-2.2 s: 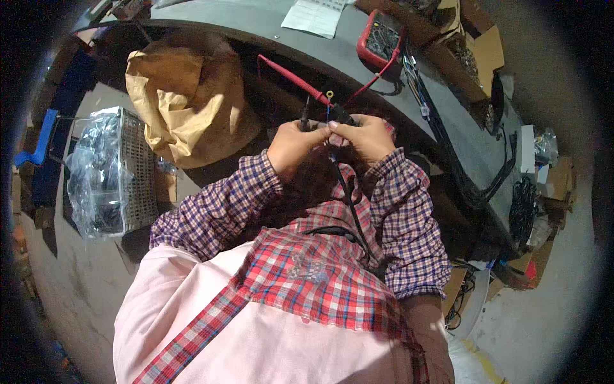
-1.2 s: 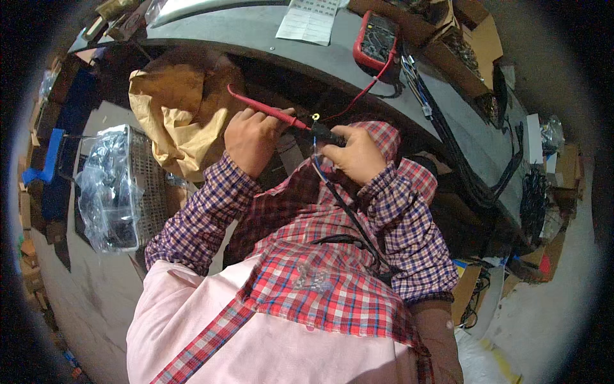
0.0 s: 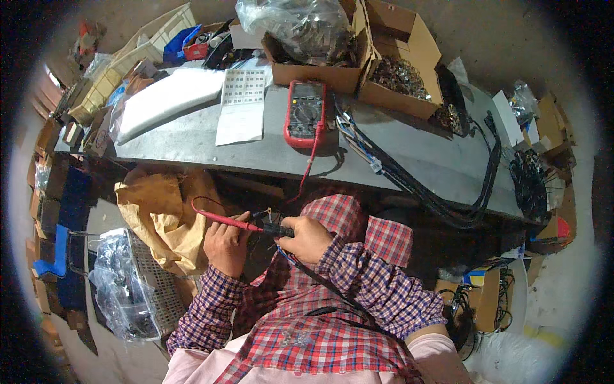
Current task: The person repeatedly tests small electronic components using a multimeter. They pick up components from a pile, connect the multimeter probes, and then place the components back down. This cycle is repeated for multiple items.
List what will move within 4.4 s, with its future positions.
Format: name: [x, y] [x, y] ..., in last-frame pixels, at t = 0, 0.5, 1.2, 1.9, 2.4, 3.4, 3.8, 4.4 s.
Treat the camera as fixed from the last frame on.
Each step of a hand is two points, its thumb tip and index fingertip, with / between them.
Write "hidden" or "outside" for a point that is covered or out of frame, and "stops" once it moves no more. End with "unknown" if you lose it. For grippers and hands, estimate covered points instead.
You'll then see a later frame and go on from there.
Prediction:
red multimeter probe: [231, 222] [240, 204] [194, 206] [211, 204] [211, 204] [275, 183] [313, 168] [289, 172]
black multimeter probe: [251, 217] [232, 250] [186, 216] [196, 214] [198, 214] [261, 191] [299, 177] [274, 179]
black power cable with ring terminals: [331, 288] [340, 283] [347, 281] [473, 317] [463, 321] hidden hidden hidden
black power cable with ring terminals: hidden hidden hidden hidden hidden [433, 150] [410, 201] [402, 224]
left hand: [246, 228]/[246, 214] [238, 254]/[231, 241] [191, 218]/[187, 207] [209, 212]/[216, 207] [210, 209]/[216, 204] [305, 187]/[306, 176] [344, 170]/[346, 176] [318, 181]/[319, 178]
right hand: [277, 241]/[282, 234] [284, 224]/[291, 213] [313, 231]/[328, 221] [493, 307]/[499, 293] [485, 291]/[491, 276] [437, 169]/[434, 163] [415, 217]/[416, 205] [412, 235]/[408, 230]

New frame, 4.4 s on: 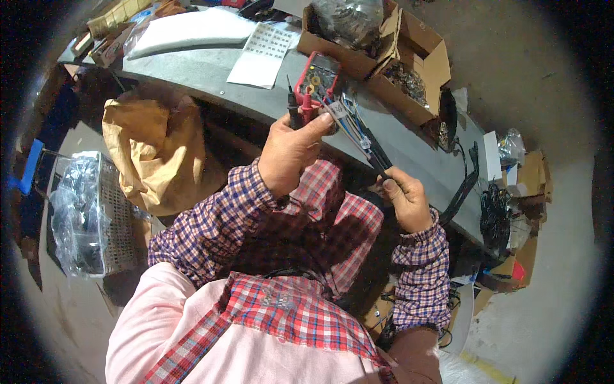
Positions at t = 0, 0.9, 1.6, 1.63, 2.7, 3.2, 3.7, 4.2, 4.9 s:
red multimeter probe: [307, 108] [305, 106] [291, 94] [288, 92] [259, 122] [211, 160] [249, 209] [184, 123] [203, 97]
black multimeter probe: [294, 110] [293, 110] [280, 99] [277, 98] [249, 124] [204, 169] [242, 209] [177, 129] [196, 101]
black power cable with ring terminals: [379, 168] [384, 175] [380, 177] [380, 177] [417, 189] [370, 225] [304, 266] [287, 247] [279, 240]
left hand: [328, 118]/[326, 119] [330, 112]/[327, 122] [312, 98]/[312, 106] [309, 95]/[310, 104] [281, 136]/[281, 116] [221, 174]/[227, 167] [253, 221]/[249, 222] [193, 130]/[193, 137] [214, 99]/[221, 104]
right hand: [384, 181]/[380, 181] [388, 186]/[387, 186] [386, 189]/[385, 188] [385, 190]/[385, 188] [479, 193]/[481, 191] [538, 210]/[534, 205] [369, 206]/[362, 200] [286, 177]/[281, 166] [265, 87]/[266, 82]

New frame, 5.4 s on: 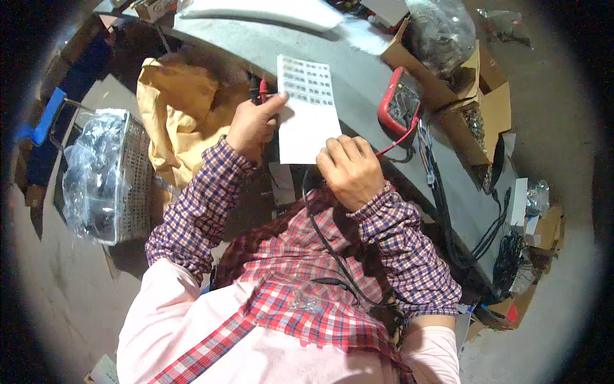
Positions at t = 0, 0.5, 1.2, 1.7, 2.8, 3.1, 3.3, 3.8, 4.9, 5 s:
red multimeter probe: [264, 90] [268, 102] [278, 108] [283, 104] [295, 160] [297, 171] [297, 168] [291, 152] [306, 169] [306, 168]
black multimeter probe: [254, 92] [256, 104] [266, 111] [272, 104] [287, 158] [290, 168] [290, 163] [282, 151] [295, 169] [294, 167]
black power cable with ring terminals: [340, 265] [340, 265] [340, 265] [340, 265] [340, 265] [336, 256] [336, 252] [339, 261] [331, 227] [331, 228]
white sheet of printed labels: [307, 109] [302, 111] [300, 129] [310, 135] [334, 91] stops
small white label sticker: hidden hidden hidden [326, 117] [416, 161] [323, 153] [311, 153] [345, 165] [334, 164] [331, 163]
left hand: [283, 95]/[283, 105] [295, 114]/[297, 113] [300, 127]/[301, 121] [303, 121]/[306, 116] [284, 55]/[274, 43] [310, 184]/[305, 191] [317, 181]/[317, 176] [310, 159]/[314, 170] [331, 180]/[328, 184] [329, 180]/[326, 183]
right hand: [330, 164]/[329, 156] [307, 120]/[311, 105] [311, 126]/[317, 118] [334, 119]/[337, 117] [425, 169]/[411, 163] [335, 155]/[330, 156] [326, 154]/[320, 155] [356, 171]/[343, 166] [346, 174]/[340, 173] [344, 173]/[340, 172]

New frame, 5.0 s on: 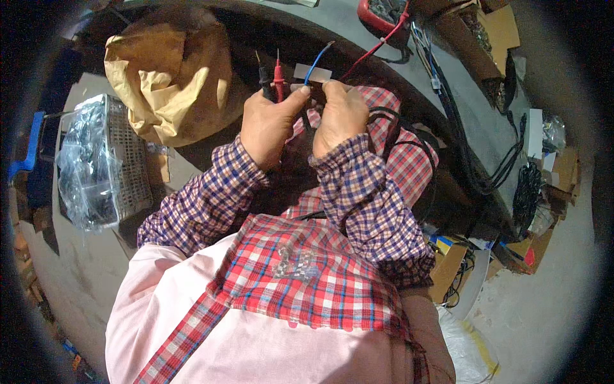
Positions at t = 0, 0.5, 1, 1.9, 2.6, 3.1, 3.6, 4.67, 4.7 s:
red multimeter probe: [279, 80] [279, 76] [282, 63] [296, 66] [282, 64] [272, 80] [328, 69] [365, 94] [363, 94]
black multimeter probe: [265, 82] [265, 77] [269, 66] [282, 66] [271, 70] [263, 86] [300, 78] [355, 110] [352, 109]
black power cable with ring terminals: [311, 136] [307, 133] [328, 188] [325, 190] [324, 191] [336, 198] [358, 217] [353, 219] [351, 219]
small white label sticker: [313, 73] [310, 70] [324, 72] [320, 80] [304, 75] [287, 87] hidden hidden hidden
left hand: [308, 88]/[307, 95] [307, 85]/[306, 92] [305, 71]/[308, 78] [317, 83]/[312, 95] [304, 74]/[302, 81] [276, 88]/[272, 81] [322, 79]/[327, 58] [329, 107]/[349, 87] [325, 105]/[345, 85]
right hand: [329, 82]/[325, 83] [330, 80]/[325, 79] [357, 83]/[356, 57] [340, 75]/[344, 69] [378, 99]/[383, 81] [369, 114]/[359, 102] [416, 129]/[410, 112] [411, 106]/[372, 94] [408, 103]/[368, 92]

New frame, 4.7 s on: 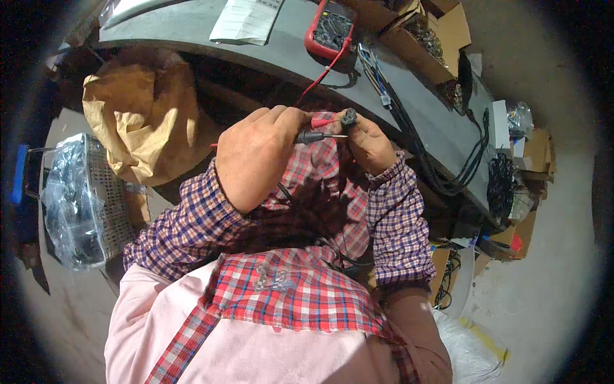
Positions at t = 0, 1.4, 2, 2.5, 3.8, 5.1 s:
red multimeter probe: [317, 122] [280, 149] [259, 88] [272, 75] [247, 72] [233, 82]
black multimeter probe: [309, 137] [275, 174] [244, 131] [237, 134] [237, 130] [218, 129]
black power cable with ring terminals: [317, 233] [312, 213] [300, 206] [299, 203] [297, 181] [295, 192]
small white label sticker: hidden hidden [252, 139] [255, 120] hidden hidden
left hand: [285, 137]/[300, 116] [265, 155]/[269, 142] [240, 110]/[250, 81] [260, 138]/[256, 145] [246, 128]/[231, 122] [218, 124]/[232, 78]
right hand: [359, 124]/[323, 119] [323, 162]/[323, 150] [307, 132]/[319, 126] [294, 108]/[300, 120] [270, 124]/[279, 116] [270, 138]/[277, 124]

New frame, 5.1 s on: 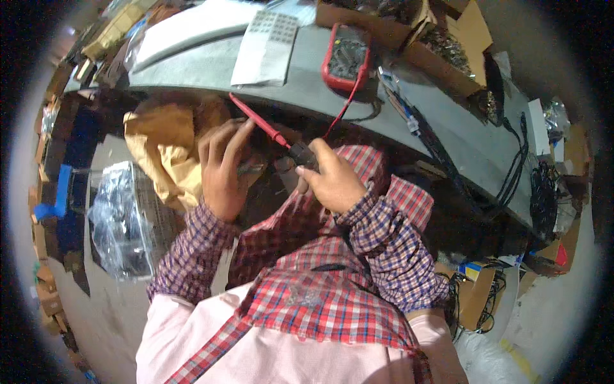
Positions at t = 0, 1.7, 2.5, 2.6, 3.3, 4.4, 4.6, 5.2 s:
red multimeter probe: [260, 121] [227, 133] [294, 118] [320, 117] [232, 182] [237, 19] [239, 18] [202, 62]
black multimeter probe: [248, 169] [215, 146] [276, 132] [299, 129] [226, 195] [231, 25] [231, 22] [191, 72]
black power cable with ring terminals: [331, 219] [467, 274] hidden hidden hidden hidden hidden hidden
black power cable with ring terminals: hidden [492, 212] [431, 159] [426, 164] [429, 243] [315, 256] [311, 249] [296, 246]
white sheet of printed labels: [266, 49] [266, 49] [266, 49] [266, 49] [266, 49] [263, 40] [271, 38] [241, 66]
left hand: [249, 162]/[253, 123] [219, 144]/[227, 127] [320, 131]/[328, 121] [345, 128]/[349, 124] [249, 196]/[250, 197] [259, 26]/[245, 39] [254, 27]/[250, 41] [228, 75]/[237, 65]
right hand: [299, 172]/[306, 158] [489, 224]/[498, 212] [439, 168]/[450, 160] [432, 178]/[441, 168] [557, 218]/[560, 206] [276, 139]/[301, 132] [290, 78]/[283, 66] [257, 72]/[270, 55]

